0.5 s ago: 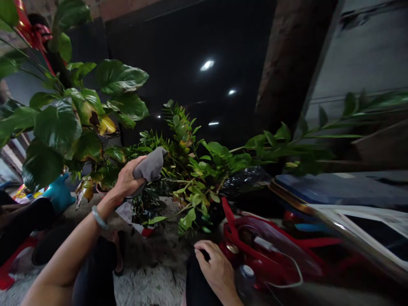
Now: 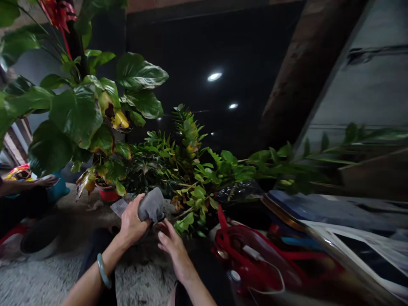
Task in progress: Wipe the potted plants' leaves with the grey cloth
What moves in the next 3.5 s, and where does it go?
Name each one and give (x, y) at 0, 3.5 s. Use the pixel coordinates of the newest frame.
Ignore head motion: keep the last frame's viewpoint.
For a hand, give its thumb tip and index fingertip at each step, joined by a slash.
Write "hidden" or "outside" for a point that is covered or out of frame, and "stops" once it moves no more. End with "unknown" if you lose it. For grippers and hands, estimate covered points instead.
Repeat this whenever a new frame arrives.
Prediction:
left hand: (149, 221)/(145, 196) (141, 205)/(139, 207)
right hand: (162, 231)/(160, 221) (159, 204)/(167, 200)

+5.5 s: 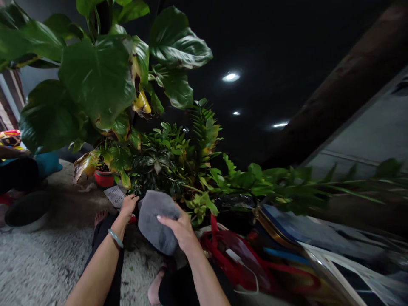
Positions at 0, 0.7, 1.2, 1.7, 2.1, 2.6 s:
grey cloth: (158, 220) (176, 187) (171, 218) (166, 224) (165, 231) hidden
left hand: (141, 198)/(139, 200) (140, 196)/(139, 200) (138, 194)/(136, 198) (158, 220)/(160, 216) (155, 221)/(159, 222) (138, 194)/(138, 193)
right hand: (158, 216)/(162, 206) (178, 193)/(182, 191) (177, 217)/(178, 216) (165, 223)/(169, 217) (167, 229)/(166, 226) unknown

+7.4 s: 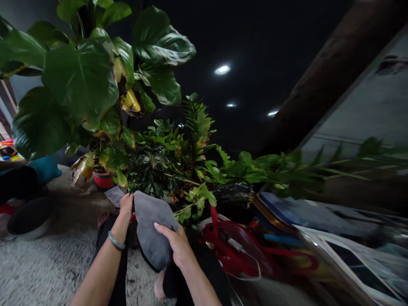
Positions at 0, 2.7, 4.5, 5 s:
grey cloth: (154, 228) (166, 221) hidden (158, 188)
right hand: (157, 221)/(160, 217) (174, 210)/(174, 211) unknown

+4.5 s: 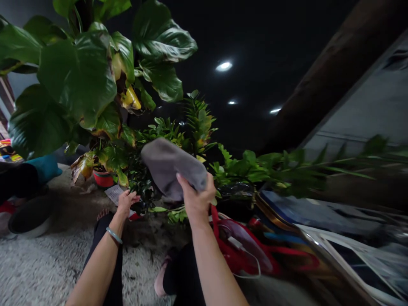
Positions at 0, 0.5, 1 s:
grey cloth: hidden (158, 187) (157, 200)

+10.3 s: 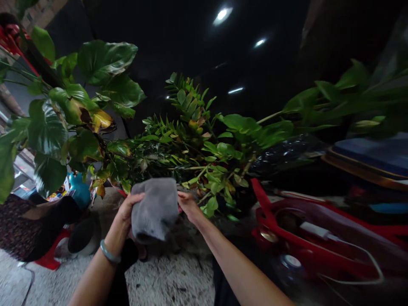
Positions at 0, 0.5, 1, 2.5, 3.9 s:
grey cloth: (155, 207) (156, 236) (157, 173) hidden (143, 226)
left hand: (146, 196)/(145, 191) (151, 218)/(148, 215) (148, 168)/(146, 167) unknown
right hand: (170, 196)/(172, 202) (178, 185)/(180, 186) (173, 188)/(176, 192) unknown

